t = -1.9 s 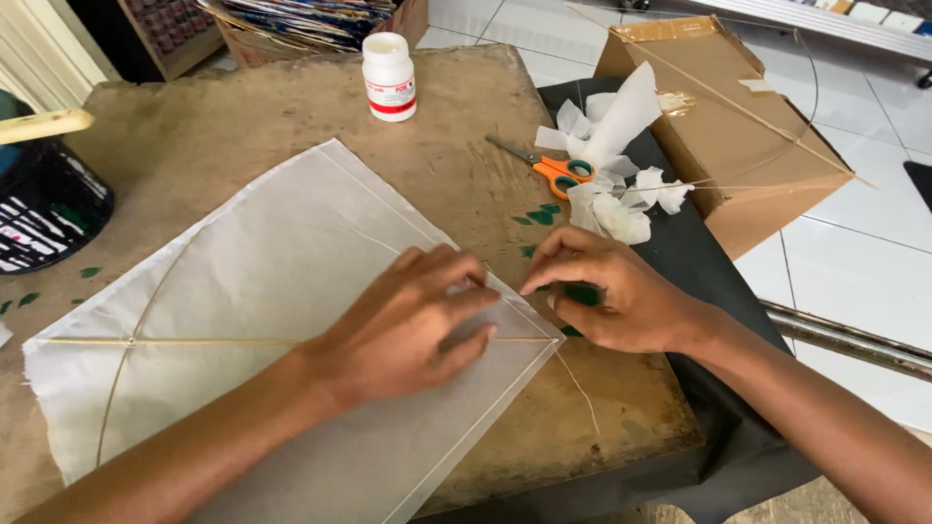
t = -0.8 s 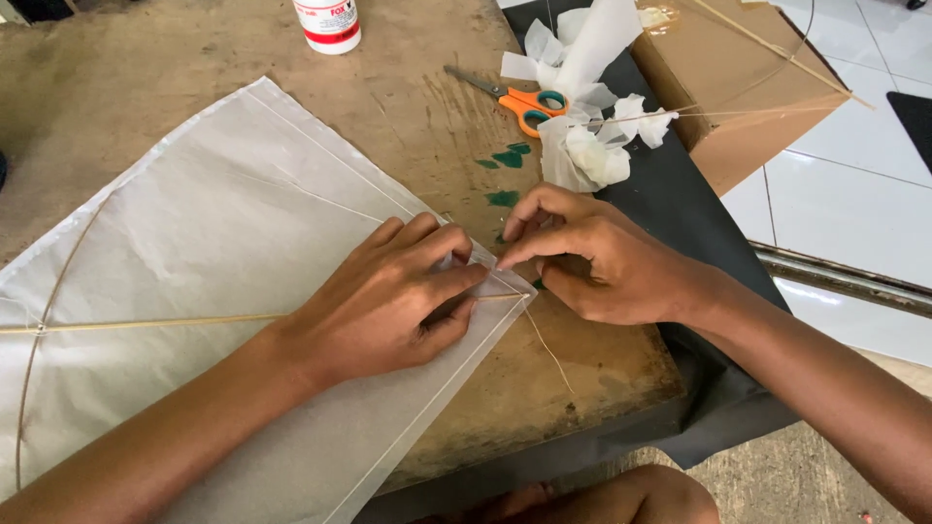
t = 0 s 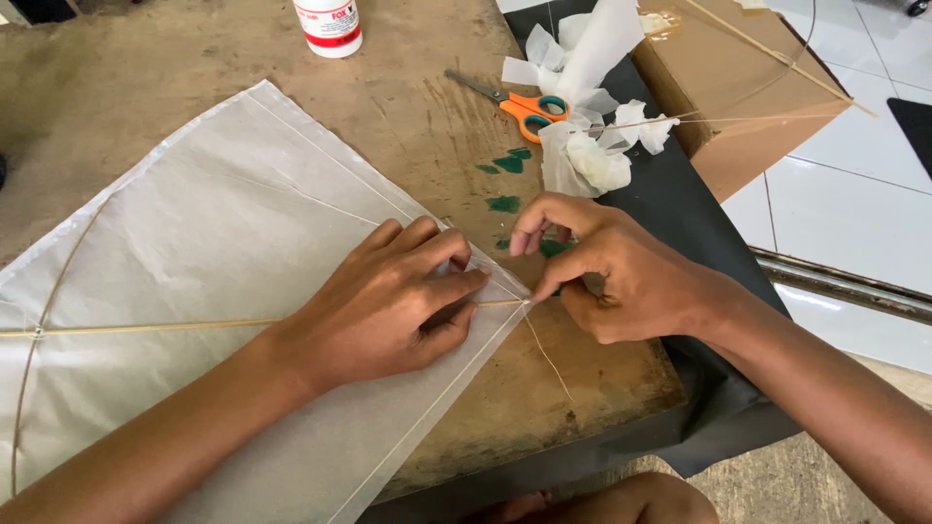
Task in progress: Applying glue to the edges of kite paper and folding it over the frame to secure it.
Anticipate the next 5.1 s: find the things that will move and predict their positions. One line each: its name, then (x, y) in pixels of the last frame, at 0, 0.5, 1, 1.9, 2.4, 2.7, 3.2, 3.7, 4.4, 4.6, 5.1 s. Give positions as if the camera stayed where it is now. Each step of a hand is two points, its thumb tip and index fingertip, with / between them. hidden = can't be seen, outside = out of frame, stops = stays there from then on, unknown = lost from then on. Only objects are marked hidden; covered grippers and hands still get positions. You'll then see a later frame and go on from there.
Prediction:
white paper kite with bamboo frame: (204, 325) (199, 325) (195, 325) (177, 334) (190, 360) (185, 383) (175, 386) (191, 368) (216, 354) stops
left hand: (470, 302)/(480, 285) (471, 304)/(479, 285) (469, 303)/(477, 286) (373, 326)/(362, 328) (363, 336)/(363, 335) (352, 327)/(358, 318) (313, 285)/(318, 283) (325, 250)/(328, 247) (371, 199)/(376, 171) (367, 201)/(373, 169) (364, 204)/(371, 166)
right hand: (569, 281)/(529, 317) (583, 285)/(557, 323) (575, 276)/(514, 301) (415, 179)/(396, 154) (429, 143)/(397, 122) (440, 132)/(399, 107) (411, 165)/(384, 128) (415, 167)/(394, 140) (426, 176)/(407, 152) (425, 168)/(399, 146) (410, 181)/(385, 139)

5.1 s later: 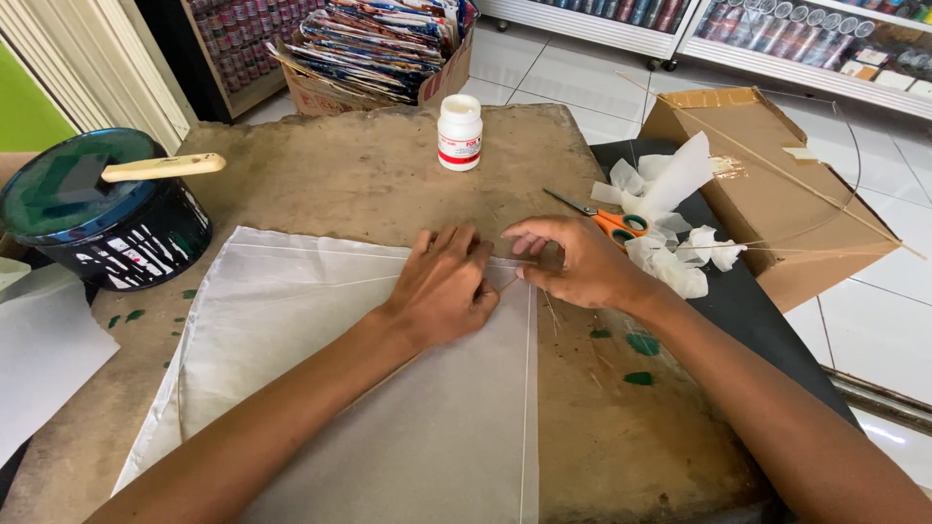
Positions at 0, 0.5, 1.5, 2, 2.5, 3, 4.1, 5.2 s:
left hand: (481, 287)/(487, 256) (483, 287)/(485, 265) (488, 262)/(485, 261) (488, 257)/(482, 262) (482, 269)/(490, 255) (450, 272)/(462, 252) (437, 269)/(443, 261) (443, 269)/(444, 264)
right hand: (524, 273)/(506, 238) (524, 273)/(502, 225) stops

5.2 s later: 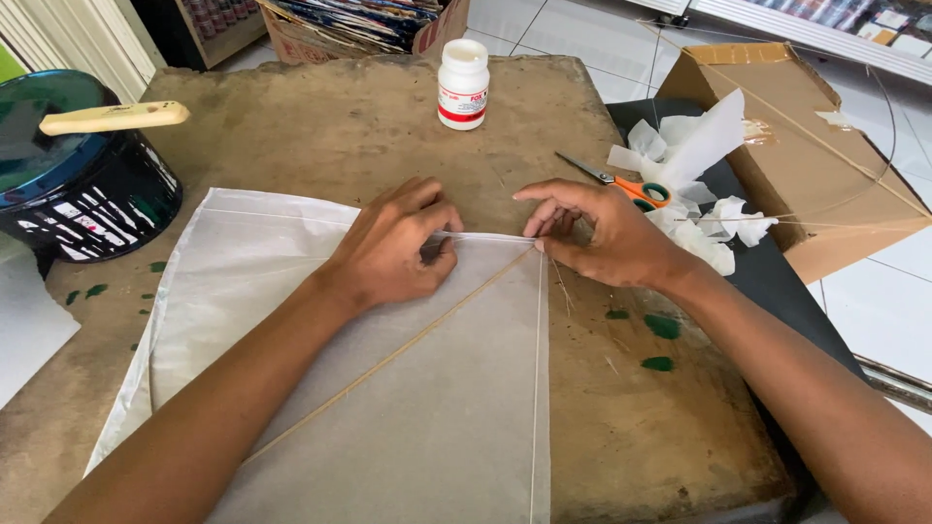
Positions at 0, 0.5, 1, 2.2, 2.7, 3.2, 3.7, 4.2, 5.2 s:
white paper kite with bamboo frame: (347, 387) (348, 388) (347, 388) (348, 389) (348, 389) (347, 390) (347, 389) (348, 389) (330, 401)
left hand: (445, 243)/(447, 238) (446, 241)/(450, 236) (446, 241)/(447, 240) (434, 247)/(446, 247) (435, 247)/(448, 245) (435, 248)/(448, 246) (432, 246)/(445, 245) (432, 245)/(441, 241) (360, 244)/(378, 221)
right hand: (545, 245)/(514, 195) (555, 243)/(518, 197) (554, 242)/(517, 201) (564, 250)/(515, 204) (567, 248)/(520, 202) (569, 255)/(516, 198) (574, 247)/(526, 186) (534, 249)/(508, 195) (471, 241)/(441, 188)

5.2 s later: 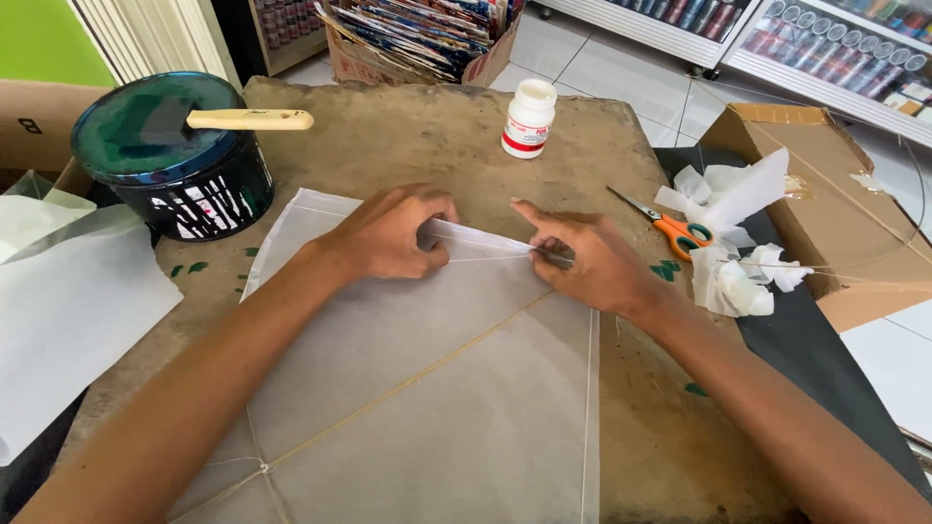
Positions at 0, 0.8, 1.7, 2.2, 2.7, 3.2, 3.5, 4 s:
left hand: (438, 250)/(453, 231) (427, 239)/(439, 222) (372, 225)/(381, 210) (397, 227)/(411, 210) (376, 226)/(384, 214) (382, 226)/(386, 230) (378, 229)/(386, 229) (372, 230)/(384, 232)
right hand: (534, 257)/(514, 207) (548, 260)/(526, 214) (543, 259)/(521, 213) (541, 259)/(523, 214) (545, 260)/(525, 216) (542, 259)/(517, 224) stops

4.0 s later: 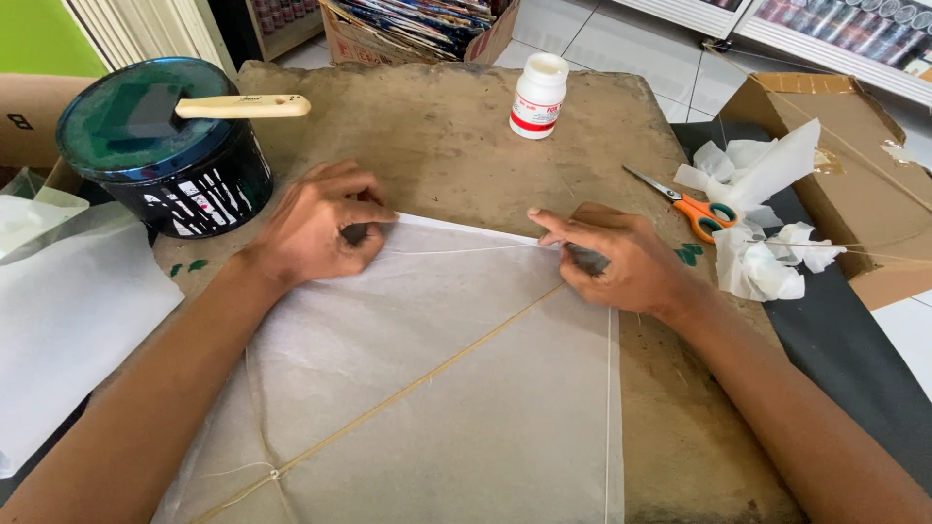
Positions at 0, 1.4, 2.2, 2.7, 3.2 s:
left hand: (378, 222)/(391, 224) (371, 217)/(378, 228) (384, 218)/(391, 202) (386, 224)/(396, 225) (380, 228)/(402, 228)
right hand: (567, 251)/(530, 216) (614, 254)/(559, 209) (499, 245)/(474, 188) (501, 238)/(470, 202) (518, 237)/(473, 203)

